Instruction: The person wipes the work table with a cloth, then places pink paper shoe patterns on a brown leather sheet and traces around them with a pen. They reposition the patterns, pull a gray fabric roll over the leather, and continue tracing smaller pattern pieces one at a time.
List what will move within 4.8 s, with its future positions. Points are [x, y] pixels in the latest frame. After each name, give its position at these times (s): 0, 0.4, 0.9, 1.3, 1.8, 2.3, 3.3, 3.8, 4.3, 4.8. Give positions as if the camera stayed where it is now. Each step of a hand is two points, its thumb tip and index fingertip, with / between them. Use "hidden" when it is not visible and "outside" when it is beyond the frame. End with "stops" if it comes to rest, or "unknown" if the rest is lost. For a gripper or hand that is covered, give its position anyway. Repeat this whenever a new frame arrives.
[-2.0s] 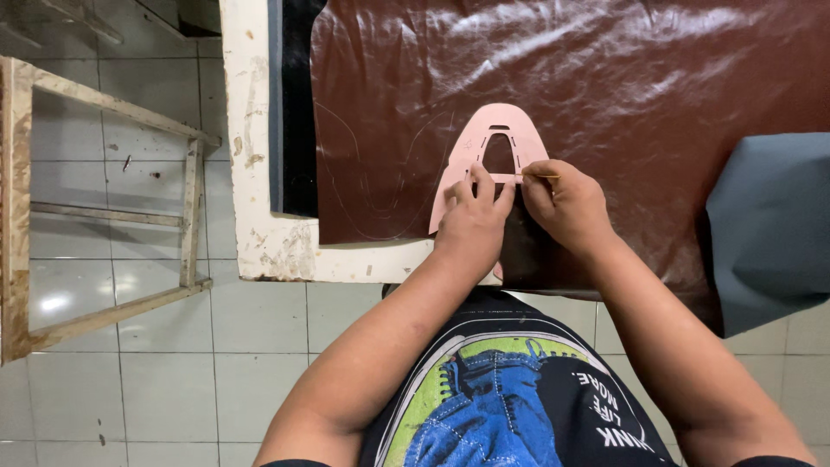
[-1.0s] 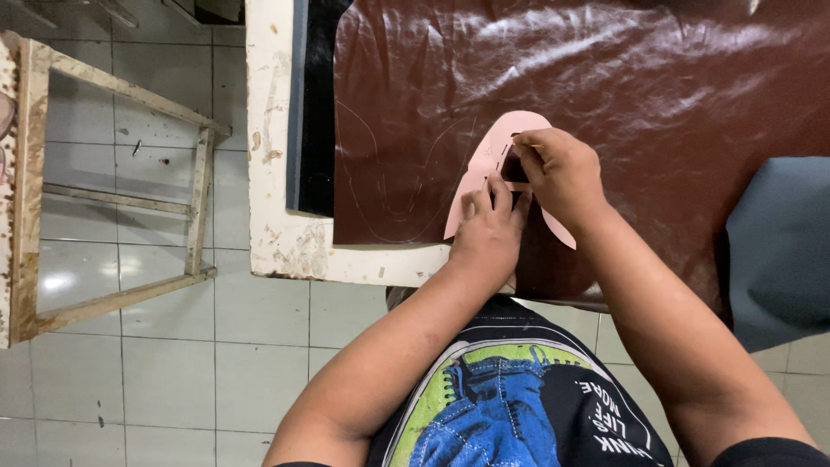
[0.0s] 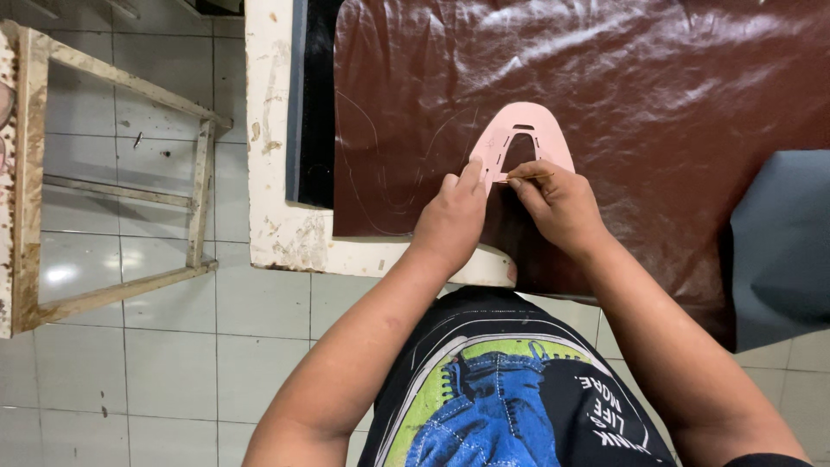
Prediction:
thin gold pen: [516, 179] [511, 184] [513, 180] [514, 177] [516, 173] hidden hidden hidden [538, 123] [534, 123]
left hand: [471, 206]/[479, 187] [469, 198]/[474, 194] [465, 194]/[480, 186] [463, 196]/[478, 184] [471, 193]/[479, 184] [488, 188]/[484, 176] [484, 190]/[479, 177] [478, 188]/[490, 162] [486, 186]/[491, 170] [478, 184]/[500, 152]
right hand: [518, 184]/[515, 175] [512, 189]/[510, 178] [495, 218]/[490, 209] [468, 241]/[462, 231] [515, 180]/[511, 171] [503, 171]/[502, 161] [503, 187]/[500, 178] [515, 154]/[517, 144] [533, 133]/[534, 128] [535, 125]/[532, 116]

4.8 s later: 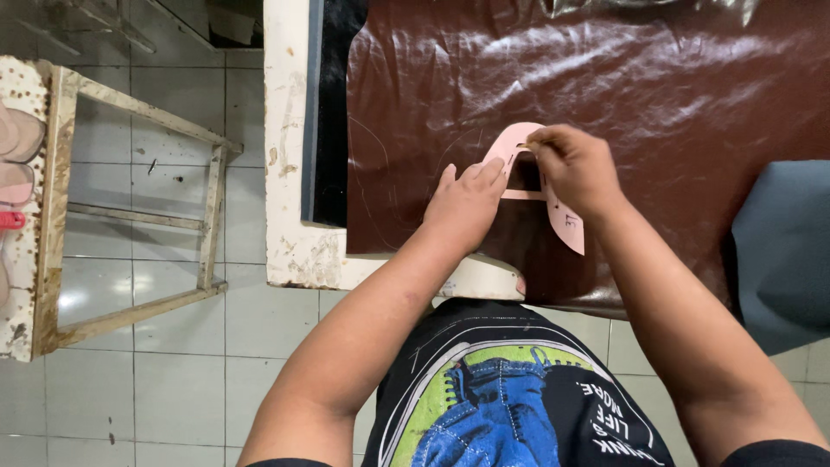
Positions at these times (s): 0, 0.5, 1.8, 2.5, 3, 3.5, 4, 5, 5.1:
thin gold pen: [534, 144] [531, 147] [558, 163] [572, 180] [560, 194] [563, 202] [554, 206] [552, 144] [552, 147]
left hand: [483, 204]/[503, 172] [481, 205]/[508, 166] [489, 206]/[526, 191] [492, 202]/[528, 191] [491, 204]/[526, 194] [492, 202]/[527, 191] [487, 200]/[524, 192] [434, 238]/[418, 197] [434, 239]/[418, 199]
right hand: [536, 146]/[532, 138] [530, 148]/[527, 139] [551, 165]/[549, 156] [564, 183]/[563, 177] [550, 198]/[555, 185] [559, 205]/[557, 197] [552, 213]/[552, 201] [533, 142]/[540, 140] [534, 145]/[539, 143]

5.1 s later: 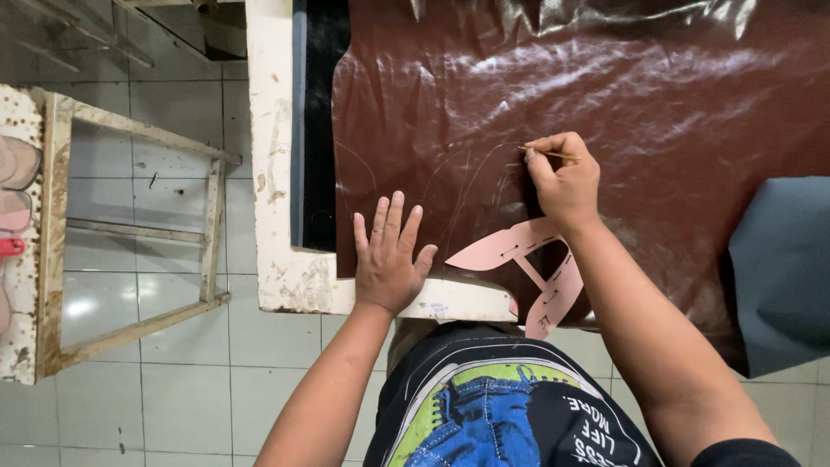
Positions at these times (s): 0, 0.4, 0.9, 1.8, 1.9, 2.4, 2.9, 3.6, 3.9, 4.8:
large pink A-shaped shoe pattern: [533, 265] [533, 265] [533, 265] [533, 265] [533, 265] [554, 250] [542, 237] [536, 154] [592, 117] [746, 232]
thin gold pen: [550, 153] [554, 159] [468, 271] [460, 292] [467, 290] hidden hidden outside hidden hidden
brown leather sheet with gray backing: [598, 163] [598, 163] [598, 163] [598, 163] [598, 163] [598, 163] [598, 163] [641, 144] [622, 144] [514, 137]
left hand: [433, 248]/[416, 208] [433, 250]/[416, 210] [385, 245]/[380, 216] [406, 261]/[393, 223] [403, 260]/[391, 222] [421, 248]/[415, 212] [468, 249]/[473, 217] [463, 208]/[464, 196] [504, 171]/[505, 157] [642, 233]/[631, 201]
right hand: [532, 151]/[537, 149] [538, 158]/[540, 156] [453, 274]/[454, 267] [444, 293]/[449, 288] [448, 293]/[451, 287] [546, 268]/[595, 243] [558, 232]/[590, 203] outside [813, 194]/outside [699, 235]/[771, 206]

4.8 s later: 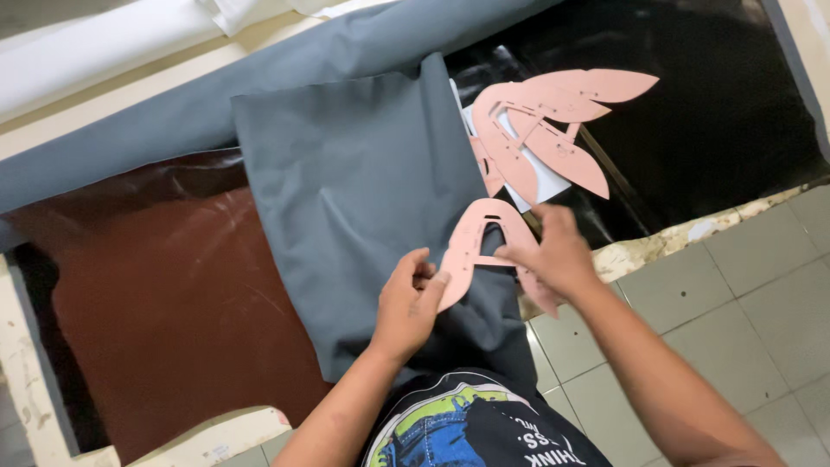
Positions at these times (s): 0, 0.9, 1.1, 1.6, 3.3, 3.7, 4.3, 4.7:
large pink A-shaped shoe pattern: [493, 253] [684, 126] stops
thin gold pen: hidden hidden hidden [390, 310] hidden hidden [307, 355] hidden
brown leather sheet with gray backing: [292, 259] [282, 265] [275, 262] [254, 273] hidden hidden hidden [164, 355]
small pink notched pattern piece: hidden hidden hidden hidden [347, 271] [364, 308] [299, 376] [360, 362]
small pink notched pattern piece: hidden hidden hidden hidden [258, 417] [258, 417] [258, 417] [332, 408]
left hand: [439, 281]/[425, 257] [494, 334]/[487, 319] [467, 335]/[447, 312] [370, 286]/[378, 284] unknown
right hand: [505, 252]/[540, 206] [522, 238]/[518, 233] [448, 276]/[442, 245] [402, 329]/[393, 314] [349, 256]/[350, 240] [378, 312]/[368, 265] [326, 375]/[296, 343] [383, 362]/[377, 333]

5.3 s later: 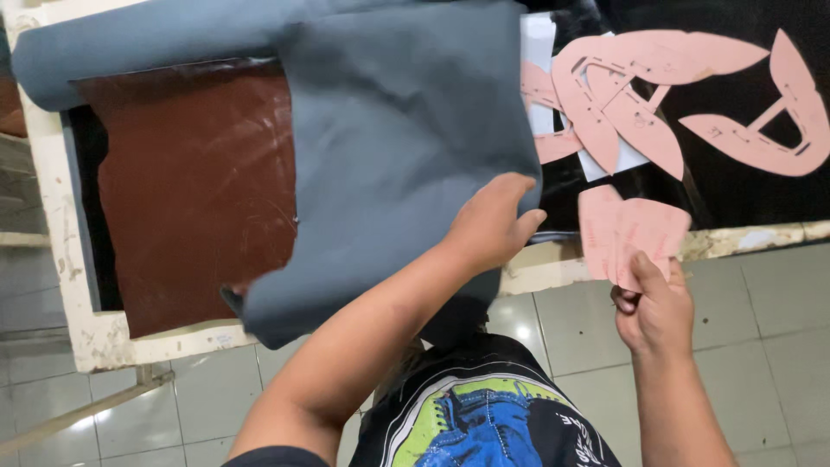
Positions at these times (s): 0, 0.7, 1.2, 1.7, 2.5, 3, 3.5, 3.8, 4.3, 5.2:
thin gold pen: hidden hidden [596, 219] [428, 47] outside [381, 127] [402, 128] hidden hidden hidden
brown leather sheet with gray backing: [324, 188] [356, 180] [409, 184] [367, 182] stops
gray fabric roll: [298, 23] [298, 23] [298, 23] [298, 23] outside outside outside outside hidden hidden
small pink notched pattern piece: [648, 240] [260, 262] [182, 263] [167, 263] [156, 267] [164, 265] [165, 252] [173, 249] [262, 282] [267, 255]
small pink notched pattern piece: [620, 240] [283, 270] [215, 269] [215, 285] [209, 303] [214, 292] [210, 269] [219, 265] [284, 284] [269, 272]
small pink notched pattern piece: [600, 226] [209, 296] [141, 282] [143, 285] [146, 293] [154, 290] [155, 273] [158, 269] [233, 281] [204, 259]
left hand: [536, 210]/[526, 175] [279, 271]/[286, 257] [213, 266]/[222, 257] [209, 279]/[216, 271] [200, 295]/[204, 285] [205, 286]/[210, 276] [203, 265]/[209, 255] [214, 262]/[221, 252] [281, 284]/[293, 268] [235, 269]/[253, 247]
right hand: [637, 257]/[641, 250] [347, 308]/[337, 252] [548, 223]/[596, 209] [411, 61]/outside outside [369, 134]/[392, 102] [382, 143]/[407, 96] [343, 215]/[350, 194] [321, 293]/[330, 279] [319, 263]/[324, 257]

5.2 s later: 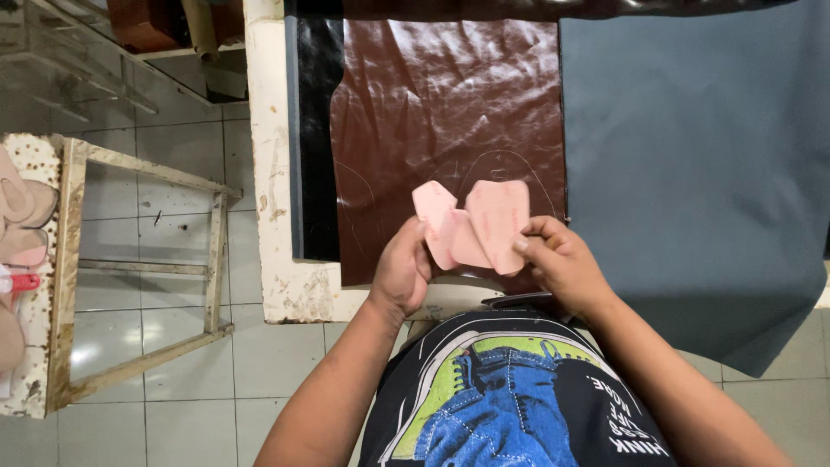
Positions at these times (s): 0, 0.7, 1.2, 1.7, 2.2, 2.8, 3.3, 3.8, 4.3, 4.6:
thin gold pen: hidden hidden hidden outside [762, 130] hidden hidden hidden hidden hidden
brown leather sheet with gray backing: [568, 162] [568, 162] [584, 176] [596, 187] [586, 178] [583, 177] [571, 165] stops
small pink notched pattern piece: [498, 224] [579, 167] [742, 112] [742, 112] [742, 112] [588, 148] [493, 170] [508, 171] stops
small pink notched pattern piece: [464, 241] [425, 215] [393, 210] [393, 208] [410, 225] [395, 240] [439, 238] [483, 259] [473, 185] [433, 173]
small pink notched pattern piece: [437, 218] [396, 221] [363, 218] [365, 215] [388, 236] [370, 254] [409, 235] [431, 248] stops
left hand: [434, 232]/[449, 212] [406, 232]/[408, 221] [376, 227]/[377, 217] [375, 223]/[370, 215] [396, 245]/[386, 238] [380, 262]/[373, 255] [411, 246]/[411, 238] [421, 237]/[425, 204] [383, 193]/[377, 160] [369, 189]/[364, 162]
right hand: [520, 240]/[519, 234] [581, 206]/[601, 183] [668, 267]/[668, 256] outside [734, 131]/[748, 114] [726, 91]/[736, 95] [492, 211]/[507, 181] [494, 247]/[497, 235] [500, 211]/[500, 199] [455, 203]/[454, 196]

